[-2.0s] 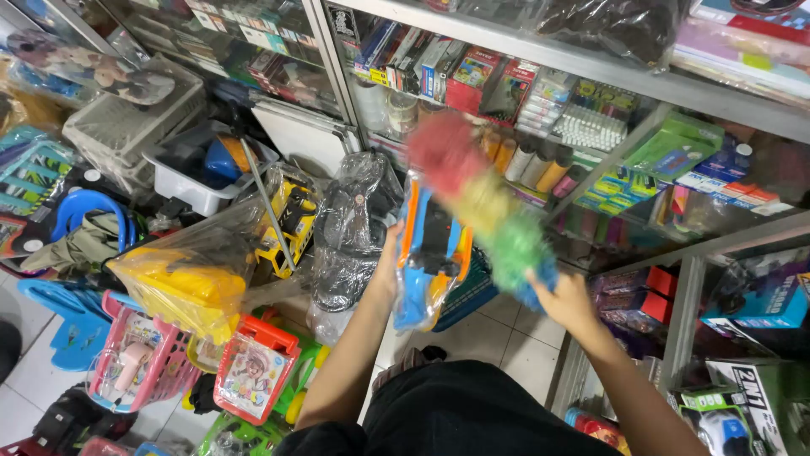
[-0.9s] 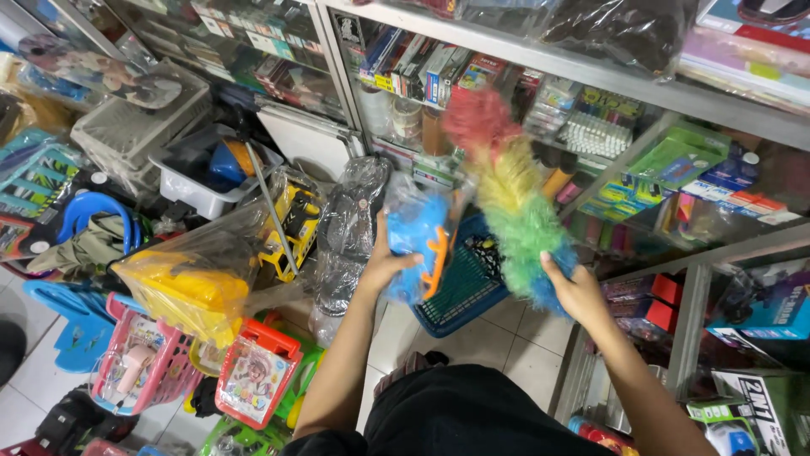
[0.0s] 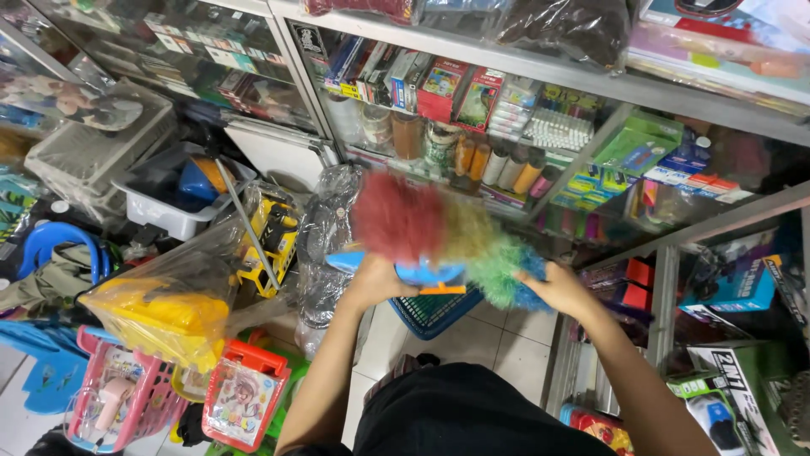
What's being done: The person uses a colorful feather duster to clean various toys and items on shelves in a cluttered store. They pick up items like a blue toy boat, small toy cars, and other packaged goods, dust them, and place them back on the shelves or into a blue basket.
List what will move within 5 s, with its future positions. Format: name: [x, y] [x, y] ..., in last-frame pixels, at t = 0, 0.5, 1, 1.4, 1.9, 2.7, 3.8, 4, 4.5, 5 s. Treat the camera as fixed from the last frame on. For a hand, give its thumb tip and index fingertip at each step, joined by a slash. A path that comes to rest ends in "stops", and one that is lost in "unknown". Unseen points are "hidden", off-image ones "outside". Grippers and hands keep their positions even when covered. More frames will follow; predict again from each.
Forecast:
rainbow feather duster: [462, 238] [464, 240] [449, 223] [447, 214] [455, 210] [518, 287] outside outside outside outside
bagged blue and orange toy helicopter: [424, 271] [399, 233] [394, 249] [400, 242] [401, 249] [440, 260] [669, 330] [708, 337] [686, 308] [623, 273]
left hand: [419, 295]/[412, 244] [384, 245]/[363, 221] [374, 252]/[356, 204] [356, 233]/[385, 222] [359, 246]/[376, 231] [405, 232]/[411, 238] [641, 284]/[650, 299] [679, 287]/[692, 304] [665, 268]/[672, 281] [598, 240]/[609, 248]
right hand: [521, 276]/[535, 290] [497, 280]/[508, 293] [484, 276]/[508, 284] [489, 278]/[499, 280] [501, 271]/[511, 290] [513, 331]/[517, 354] outside outside outside outside

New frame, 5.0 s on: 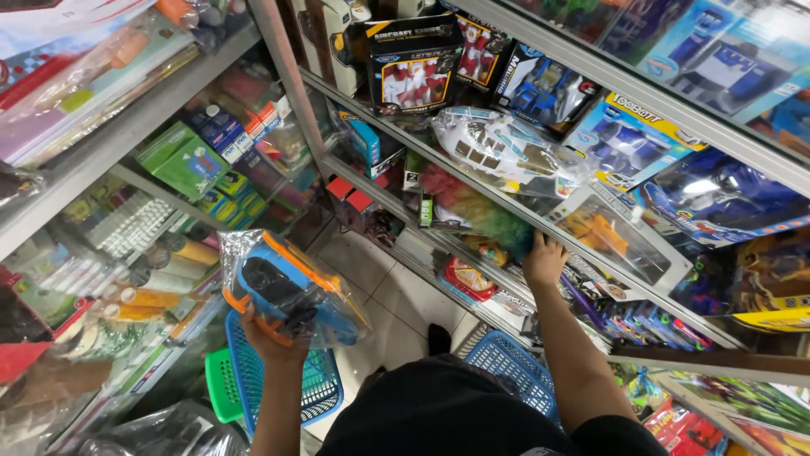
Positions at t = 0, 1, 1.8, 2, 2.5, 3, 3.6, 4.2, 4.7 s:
rainbow feather duster: [478, 212] [511, 204] [511, 204] [511, 204] [511, 204] [511, 204] [460, 248] [383, 312] [333, 346]
bagged blue and orange toy helicopter: [291, 291] [409, 226] [643, 211] [645, 202] [652, 203] [635, 253] [635, 253] [635, 253] hidden
left hand: [248, 304]/[264, 292] [376, 240]/[389, 226] [554, 197]/[569, 170] [591, 200]/[578, 170] [551, 225]/[559, 204] [413, 302]/[416, 274] [320, 425]/[310, 400] [325, 448]/[323, 426] outside/[319, 448]
right hand: [529, 253]/[535, 231] [479, 266]/[445, 271] [713, 269]/[749, 234] [699, 252]/[740, 219] [694, 248]/[744, 211] [524, 269]/[532, 250] [521, 292]/[557, 277] [500, 349]/[509, 323] [427, 357]/[436, 345]

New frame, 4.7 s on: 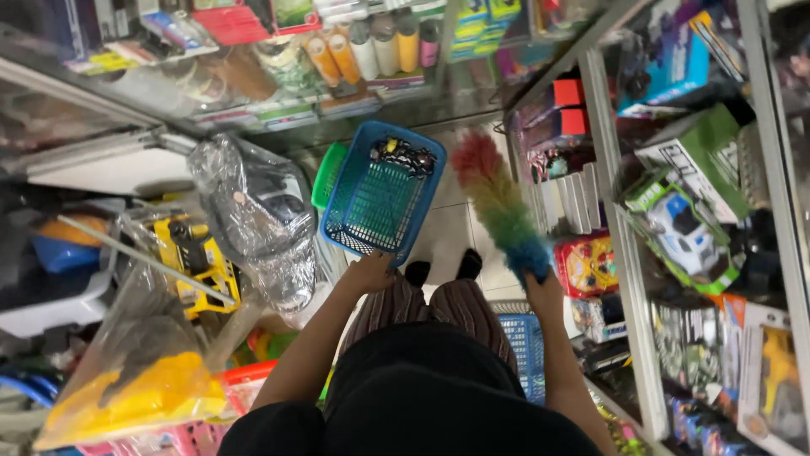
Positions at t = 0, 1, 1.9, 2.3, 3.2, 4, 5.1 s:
rainbow feather duster: [500, 206] [460, 161] [453, 127] [468, 125] [461, 179] [482, 137] [449, 161]
small dark red toy car: hidden [397, 159] [391, 143] [369, 121] hidden [348, 104] [318, 141]
left hand: [395, 278]/[392, 259] [406, 169]/[398, 158] [384, 141]/[387, 135] [355, 127]/[351, 126] [362, 138]/[334, 96] [318, 117]/[318, 84] [238, 154]/[298, 96]
right hand: [525, 273]/[536, 269] [503, 237]/[508, 234] [513, 208]/[513, 217] [537, 203]/[553, 198] [541, 214]/[549, 193] [547, 197]/[554, 187] [533, 199]/[541, 200]

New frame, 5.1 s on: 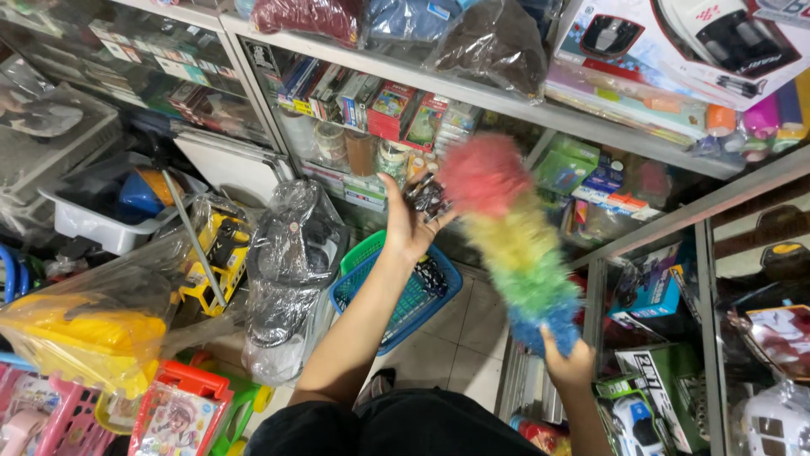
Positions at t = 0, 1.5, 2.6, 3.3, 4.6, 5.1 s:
rainbow feather duster: [515, 244] [549, 235] [472, 195] [459, 176] [448, 181] [469, 165]
small dark red toy car: [427, 198] [423, 204] [443, 222] [435, 219] hidden [448, 235]
left hand: [379, 175]/[430, 167] [409, 212]/[418, 171] [426, 185]/[443, 207] [449, 223]/[447, 218] [445, 239]/[449, 233] [454, 240]/[449, 230]
right hand: [546, 331]/[552, 336] [577, 319]/[585, 322] [517, 262]/[523, 259] [525, 270]/[530, 262] [489, 266]/[497, 259] [494, 269]/[496, 262]

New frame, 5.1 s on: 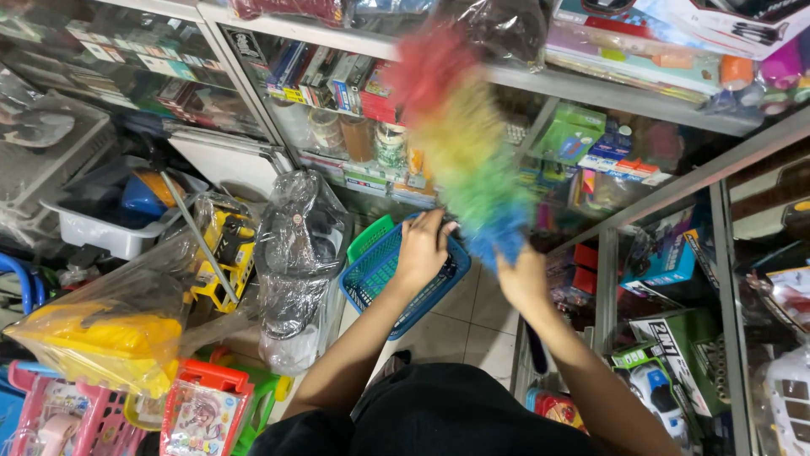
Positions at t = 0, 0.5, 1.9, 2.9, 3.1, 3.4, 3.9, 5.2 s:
rainbow feather duster: [464, 146] [458, 180] [443, 185] [412, 217] [451, 173] [471, 173] [428, 201] [556, 196]
small dark red toy car: [448, 220] [445, 215] [437, 235] [421, 230] [419, 230] [420, 232] [418, 244] [612, 249]
left hand: [454, 225]/[448, 215] [441, 219]/[440, 216] [433, 214]/[439, 202] [390, 203]/[421, 208] [378, 202]/[415, 207] [384, 205]/[417, 212] [394, 200]/[420, 212] [600, 199]/[612, 238]
right hand: [497, 253]/[499, 245] [506, 263]/[511, 250] [498, 281]/[500, 270] [489, 292]/[495, 262] [500, 279]/[502, 256] [503, 275]/[511, 250] [499, 298]/[507, 270] [581, 276]/[624, 232]

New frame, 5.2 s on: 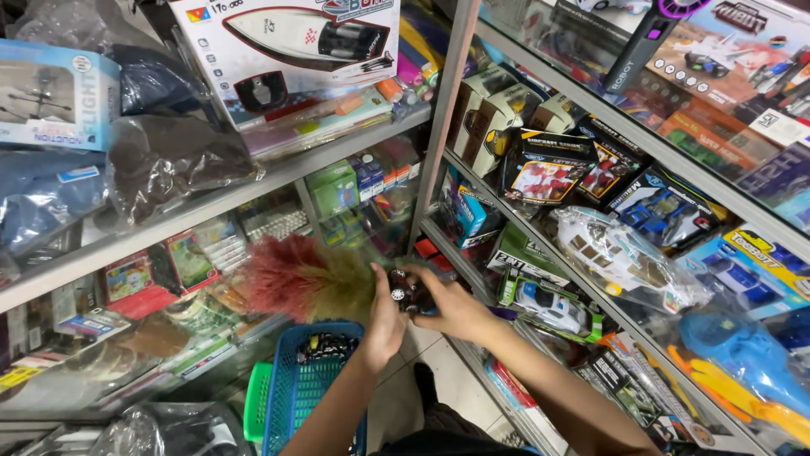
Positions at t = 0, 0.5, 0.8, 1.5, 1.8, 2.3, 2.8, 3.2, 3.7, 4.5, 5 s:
rainbow feather duster: [344, 282] [308, 271] [315, 249] [311, 254] [301, 265] [257, 335] [256, 423] [372, 365] [395, 370] [386, 351] [376, 354]
small dark red toy car: [408, 290] [494, 87] outside outside outside [536, 7] hidden hidden hidden hidden hidden
small teal and black toy car: hidden hidden hidden hidden hidden hidden hidden hidden hidden [326, 374] [307, 399]
left hand: [372, 259]/[407, 270] [336, 262]/[358, 247] [349, 246]/[366, 232] [342, 246]/[357, 237] [334, 259]/[349, 246] [292, 320]/[307, 303] [284, 396]/[300, 389] [318, 419]/[319, 415] [338, 434]/[334, 438] [338, 379]/[335, 374] [314, 392]/[306, 396]
right hand: [413, 319]/[406, 266] [497, 113]/[504, 62] [528, 3]/outside [520, 1]/outside outside [372, 269]/[358, 253] [350, 428]/[368, 417] [407, 389]/[423, 377] [427, 396]/[441, 399] [416, 385]/[425, 386] [414, 385]/[420, 385]

